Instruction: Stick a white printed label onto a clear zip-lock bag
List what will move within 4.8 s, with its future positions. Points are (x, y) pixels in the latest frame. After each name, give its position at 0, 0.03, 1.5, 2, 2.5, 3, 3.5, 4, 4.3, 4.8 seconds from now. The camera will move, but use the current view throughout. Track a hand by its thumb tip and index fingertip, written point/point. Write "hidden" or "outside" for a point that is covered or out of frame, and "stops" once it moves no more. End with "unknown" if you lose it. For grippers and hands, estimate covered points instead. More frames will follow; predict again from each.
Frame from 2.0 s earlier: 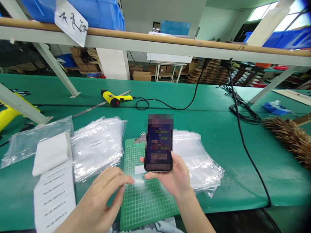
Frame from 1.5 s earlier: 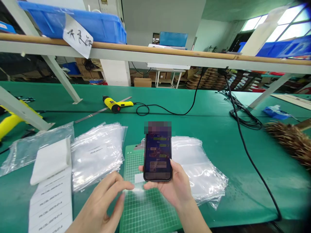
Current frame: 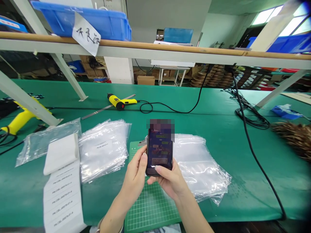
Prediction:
black smartphone: (160, 149) (160, 149) (166, 144) (157, 147) (154, 154) (151, 152) stops
left hand: (145, 152)/(150, 145) (145, 152)/(150, 145) (151, 147)/(154, 139) (143, 150)/(147, 141) (139, 156)/(144, 149) (137, 155)/(142, 148) stops
right hand: (155, 167)/(153, 152) (155, 167)/(153, 152) (160, 161)/(157, 146) (167, 149)/(154, 146) (163, 131)/(161, 122) (152, 145)/(153, 131) (156, 149)/(150, 141) (148, 164)/(149, 144) stops

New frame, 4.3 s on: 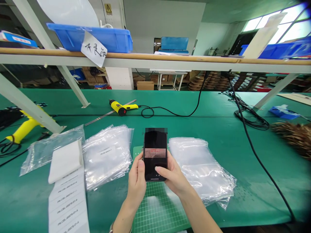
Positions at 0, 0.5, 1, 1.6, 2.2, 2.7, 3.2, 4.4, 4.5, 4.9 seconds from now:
black smartphone: (155, 155) (156, 154) (157, 155) (163, 154) (164, 160) (145, 154) (133, 150) (76, 153) (76, 153) (84, 154)
left hand: (141, 160)/(145, 152) (141, 159)/(145, 153) (143, 160)/(147, 151) (134, 167)/(135, 153) (153, 229)/(158, 205) (147, 224)/(145, 194) (145, 218)/(144, 195) (137, 207)/(137, 206) (136, 206)/(137, 205) (133, 203)/(136, 196)
right hand: (156, 168)/(155, 148) (156, 169)/(156, 149) (158, 168)/(156, 148) (166, 165)/(162, 146) (170, 172)/(163, 150) (149, 162)/(145, 145) (138, 154)/(134, 140) (80, 155)/(82, 140) (81, 157)/(81, 141) (99, 174)/(86, 148)

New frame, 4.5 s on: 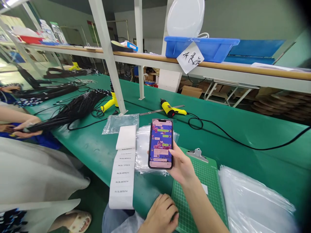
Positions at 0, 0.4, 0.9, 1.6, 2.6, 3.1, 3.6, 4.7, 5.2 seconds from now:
black smartphone: (161, 144) (171, 149) (202, 167) (263, 190) (291, 231) (285, 229) (271, 218) (240, 200) (231, 202)
left hand: (175, 213)/(177, 214) (174, 209)/(178, 204) (174, 203)/(175, 192) (173, 198)/(172, 189) (174, 198)/(175, 193) (174, 199)/(177, 196) (177, 202)/(179, 199) (219, 187)/(222, 178) (228, 186)/(225, 176)
right hand: (168, 150)/(163, 134) (185, 175)/(171, 143) (215, 203)/(198, 159) (282, 228)/(253, 179) outside/(279, 207) outside/(278, 212) outside/(268, 203) outside/(241, 188) outside/(230, 190)

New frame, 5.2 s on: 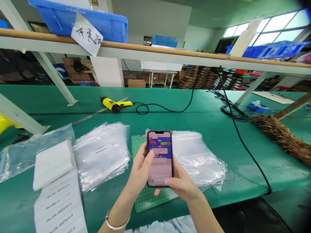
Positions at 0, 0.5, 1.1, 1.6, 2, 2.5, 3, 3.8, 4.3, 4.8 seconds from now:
black smartphone: (160, 159) (163, 155) stops
left hand: (154, 148)/(156, 142) (162, 163)/(152, 140) (162, 163)/(151, 141) (162, 162)/(152, 141) (164, 160)/(154, 141) (168, 162)/(155, 142) (168, 166)/(154, 140) (166, 166)/(152, 140) stops
right hand: (165, 183)/(159, 150) (168, 173)/(162, 146) (164, 167)/(161, 145) (164, 165)/(161, 145) (166, 164)/(162, 145) (166, 162)/(162, 145) (166, 162)/(162, 144) (164, 162)/(162, 145) stops

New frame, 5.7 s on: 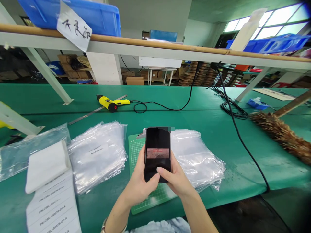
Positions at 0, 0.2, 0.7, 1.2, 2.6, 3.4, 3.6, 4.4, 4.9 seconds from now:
right hand: (158, 167)/(157, 146) (158, 168)/(157, 147) (157, 168)/(156, 149) (158, 169)/(157, 149) (161, 165)/(156, 148) (156, 181)/(156, 148) (159, 180)/(156, 148) (158, 170)/(157, 149) (158, 166)/(156, 148)

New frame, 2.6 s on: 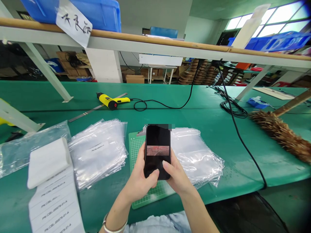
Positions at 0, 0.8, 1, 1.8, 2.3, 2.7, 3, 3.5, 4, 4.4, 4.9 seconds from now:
left hand: (161, 167)/(151, 141) (160, 170)/(150, 140) (158, 164)/(149, 140) (159, 162)/(150, 141) (161, 163)/(151, 142) (160, 164)/(150, 142) (160, 164)/(149, 142) (160, 166)/(151, 143) (160, 165)/(150, 142) (160, 166)/(150, 141) (158, 173)/(151, 140)
right hand: (162, 161)/(156, 144) (156, 177)/(156, 145) (159, 175)/(156, 145) (158, 165)/(157, 145) (159, 162)/(156, 145) (158, 162)/(156, 145) (157, 162)/(155, 145) (157, 164)/(155, 146) (157, 164)/(155, 146) (158, 162)/(156, 145) (157, 178)/(156, 145)

